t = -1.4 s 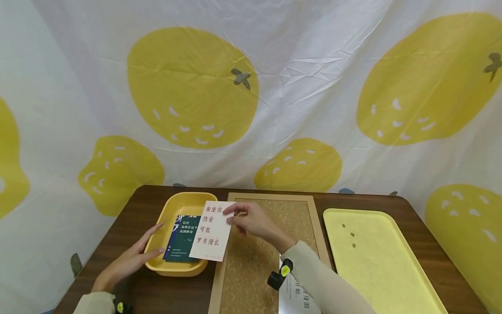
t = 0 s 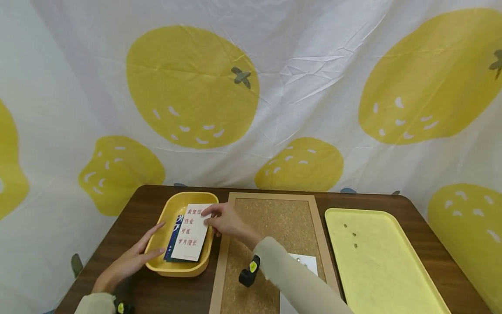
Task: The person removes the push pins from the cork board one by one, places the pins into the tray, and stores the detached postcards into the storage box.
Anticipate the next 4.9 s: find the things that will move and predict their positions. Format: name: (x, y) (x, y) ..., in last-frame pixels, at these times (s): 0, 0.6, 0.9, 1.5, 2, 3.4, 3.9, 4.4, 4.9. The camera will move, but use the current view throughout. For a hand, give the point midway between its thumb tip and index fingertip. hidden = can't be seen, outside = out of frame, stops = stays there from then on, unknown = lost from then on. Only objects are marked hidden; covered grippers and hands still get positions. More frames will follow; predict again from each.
pale pink postcard with red writing: (191, 232) (186, 235) (186, 237) stops
right hand: (209, 216) (202, 219) stops

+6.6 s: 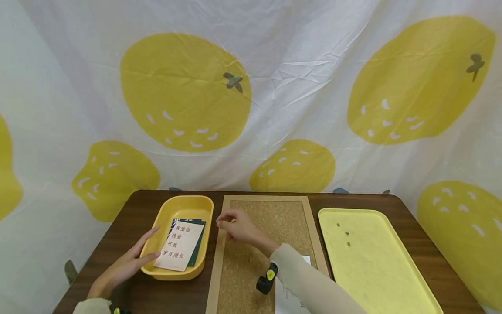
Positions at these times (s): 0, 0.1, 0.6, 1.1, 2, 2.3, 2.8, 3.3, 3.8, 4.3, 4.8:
right hand: (222, 220) (226, 220) (247, 223) (269, 227) (295, 245) (293, 249) (292, 250) (292, 251) stops

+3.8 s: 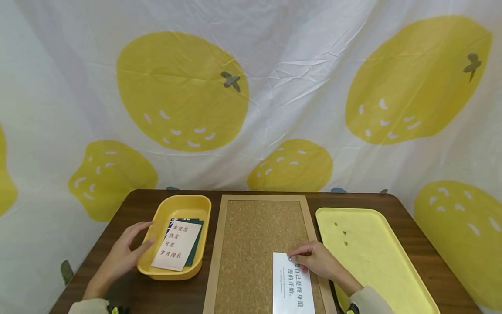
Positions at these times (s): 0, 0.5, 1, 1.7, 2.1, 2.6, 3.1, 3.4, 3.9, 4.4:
left hand: (163, 227) (175, 223) (201, 226) (244, 257) (262, 275) (274, 286) (284, 297) (287, 300) (287, 303) (288, 304)

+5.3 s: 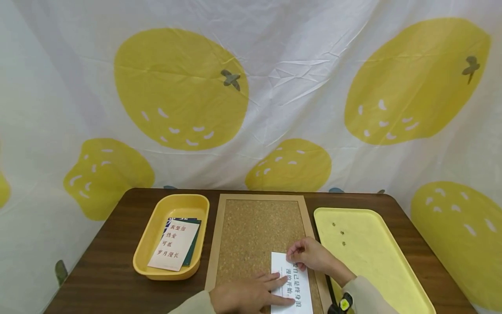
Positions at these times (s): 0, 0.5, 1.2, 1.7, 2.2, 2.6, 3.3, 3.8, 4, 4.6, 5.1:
small metal push pin: (289, 259) (289, 259) (289, 259) (289, 258) (290, 255) (291, 254) (300, 250) (311, 246) (317, 244) (334, 241) (343, 242)
right hand: (290, 252) (289, 252) (290, 252) (290, 251) (290, 248) (291, 247) (301, 244) (312, 239) (316, 238) (331, 235) (340, 235)

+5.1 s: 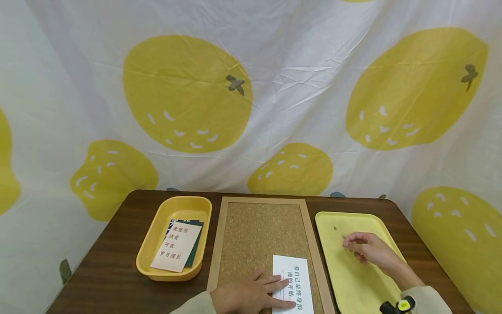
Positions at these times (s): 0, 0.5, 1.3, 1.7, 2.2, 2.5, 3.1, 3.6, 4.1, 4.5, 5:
small metal push pin: (344, 245) (349, 245) (353, 249) (353, 251) (352, 252) (351, 252) (351, 252) (350, 251) hidden hidden hidden
right hand: (341, 239) (345, 241) (350, 244) (350, 245) (350, 246) (349, 247) (348, 246) (347, 245) (336, 242) (325, 242) (313, 244)

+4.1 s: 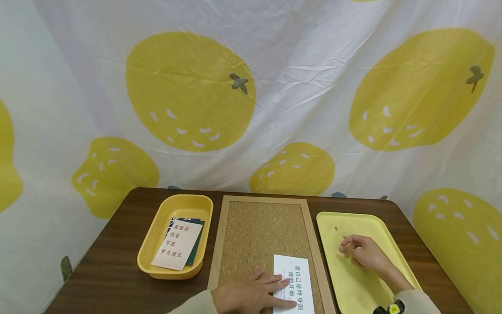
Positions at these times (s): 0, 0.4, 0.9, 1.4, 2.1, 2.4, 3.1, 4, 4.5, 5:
right hand: (337, 242) (326, 242) (314, 244) (303, 251) (302, 254) (302, 254) (301, 253) (300, 253) (299, 265) (299, 266)

